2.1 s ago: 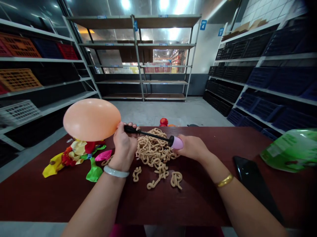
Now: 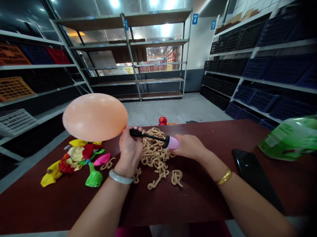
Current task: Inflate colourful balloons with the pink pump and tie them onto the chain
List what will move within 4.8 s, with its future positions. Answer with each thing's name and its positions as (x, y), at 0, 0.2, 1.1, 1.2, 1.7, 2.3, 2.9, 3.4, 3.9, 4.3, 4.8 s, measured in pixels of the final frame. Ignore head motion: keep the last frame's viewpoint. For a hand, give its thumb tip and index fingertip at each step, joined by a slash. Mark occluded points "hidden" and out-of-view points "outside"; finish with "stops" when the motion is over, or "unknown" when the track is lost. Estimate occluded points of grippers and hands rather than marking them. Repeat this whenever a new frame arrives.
peach balloon: (95, 117) (84, 130) (99, 120) (90, 122) (107, 124) (117, 124) (108, 115) (140, 114) (168, 111) (179, 104) (144, 98)
pink hand pump with black nozzle: (173, 143) (176, 142) (173, 144) (174, 143) (175, 145) (173, 147) (185, 139) (201, 150) stops
left hand: (131, 125)/(131, 129) (122, 123)/(123, 127) (137, 126)/(136, 130) (126, 125)/(126, 129) (143, 129)/(143, 133) (151, 132)/(152, 135) (138, 127)/(139, 129) (159, 133)/(156, 140) (174, 144)/(171, 152) (175, 141)/(175, 147) (150, 130)/(149, 136)
right hand: (171, 151)/(176, 144) (175, 150)/(178, 143) (171, 153)/(174, 145) (174, 152)/(177, 144) (171, 154)/(175, 146) (167, 152)/(163, 138) (180, 143)/(180, 135) (176, 134)/(175, 136) (169, 138)/(167, 146) (176, 131)/(176, 135) (150, 122)/(150, 126)

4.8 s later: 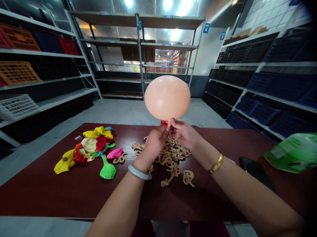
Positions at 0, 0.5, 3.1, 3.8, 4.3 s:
peach balloon: (167, 98) (136, 108) (174, 103) (172, 114) (166, 116)
tan plastic chain link: hidden hidden hidden (168, 131) (173, 138)
left hand: (170, 129)/(168, 135) (134, 118)/(133, 121) (170, 129)/(165, 133) (168, 128)/(170, 132) (169, 132)/(171, 135)

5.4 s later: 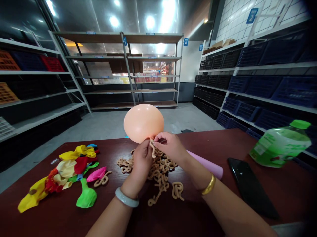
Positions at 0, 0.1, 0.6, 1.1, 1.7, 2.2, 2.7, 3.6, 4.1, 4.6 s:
peach balloon: (144, 123) (146, 122) (144, 122) (147, 123) (141, 117) (142, 125) (144, 122) (140, 119) hidden hidden
bright pink balloon: (97, 174) (97, 174) (97, 174) (97, 174) (97, 174) (97, 174) (97, 174) (97, 174) (92, 178) (123, 137)
tan plastic chain link: (153, 149) (151, 149) (153, 148) (153, 147) (156, 143) (166, 141) hidden hidden hidden hidden
left hand: (152, 143)/(155, 148) (152, 144)/(154, 148) (152, 144)/(154, 147) (152, 143)/(155, 146) (155, 143)/(157, 147) (166, 145)/(169, 149) (155, 144)/(156, 147) (152, 145)/(153, 144) unknown
right hand: (155, 143)/(155, 144) (154, 142)/(154, 145) (156, 142)/(156, 144) (155, 141)/(154, 140) (158, 138)/(159, 138) (164, 132)/(168, 135) (153, 139)/(155, 142) (134, 125)/(135, 125) (97, 179)/(97, 176) (115, 138)/(119, 138)

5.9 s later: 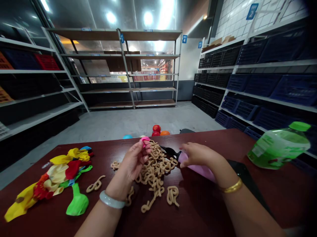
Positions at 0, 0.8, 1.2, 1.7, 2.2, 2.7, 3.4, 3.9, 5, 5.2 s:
pink hand pump with black nozzle: (190, 163) (166, 160) (167, 159) (169, 160) (170, 162) (170, 163) (172, 167) (166, 163) (170, 162) (169, 164)
bright pink balloon: (145, 140) (129, 140) (128, 141) (130, 139) (130, 140) (126, 142) (132, 144) (127, 144) (114, 140) (122, 139)
left hand: (144, 142)/(147, 142) (128, 139)/(130, 138) (134, 139)/(135, 139) (133, 138)/(139, 137) (138, 139)/(141, 139) (133, 138)/(138, 134) (142, 140)/(145, 144) (135, 139)/(136, 143) (127, 137)/(130, 142) (139, 139)/(141, 144)
right hand: (183, 165)/(181, 151) (163, 166)/(164, 157) (163, 166)/(164, 158) (163, 166)/(161, 156) (163, 167)/(160, 159) (162, 168)/(160, 160) (161, 169)/(156, 164) (158, 172)/(159, 154) (162, 170)/(161, 157) (160, 172)/(156, 156)

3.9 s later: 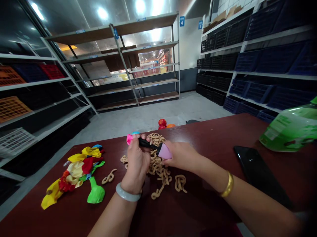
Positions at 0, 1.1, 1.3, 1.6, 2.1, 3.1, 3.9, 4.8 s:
pink hand pump with black nozzle: (167, 153) (172, 151) (171, 153) (171, 153) (177, 150) (185, 151) (184, 153) (177, 152)
bright pink balloon: (130, 139) (117, 136) (124, 134) (125, 136) (112, 140) (121, 139) (127, 140) (109, 137)
left hand: (137, 133)/(139, 137) (128, 132)/(133, 136) (140, 133)/(143, 137) (141, 134)/(144, 140) (132, 135)/(130, 138) (141, 135)/(141, 138) (145, 136)/(149, 139) (130, 133)/(130, 137)
right hand: (163, 163)/(163, 146) (167, 161)/(166, 148) (165, 163)/(161, 148) (164, 164)/(160, 151) (177, 159)/(176, 151) (188, 161)/(183, 155) (185, 163)/(179, 156) (177, 163)/(172, 155)

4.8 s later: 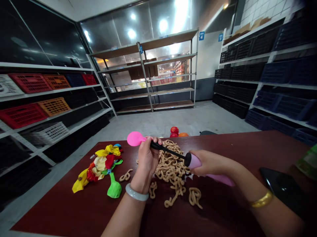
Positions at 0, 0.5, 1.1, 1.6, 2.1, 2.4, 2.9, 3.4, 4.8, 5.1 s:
pink hand pump with black nozzle: (195, 161) (194, 162) (193, 158) (194, 159) (193, 161) (193, 159) (191, 160) (194, 156) (188, 160) (189, 158)
bright pink balloon: (135, 138) (153, 143) (135, 137) (143, 143) (145, 137) (147, 139) (146, 137) (130, 138) (144, 141) (130, 138)
left hand: (152, 137)/(152, 141) (171, 144)/(172, 147) (153, 138)/(151, 139) (156, 139)/(159, 141) (163, 142)/(167, 143) (163, 141)/(163, 141) (161, 140)/(163, 144) (145, 136)/(147, 140) (166, 143)/(168, 148) (150, 137)/(151, 141)

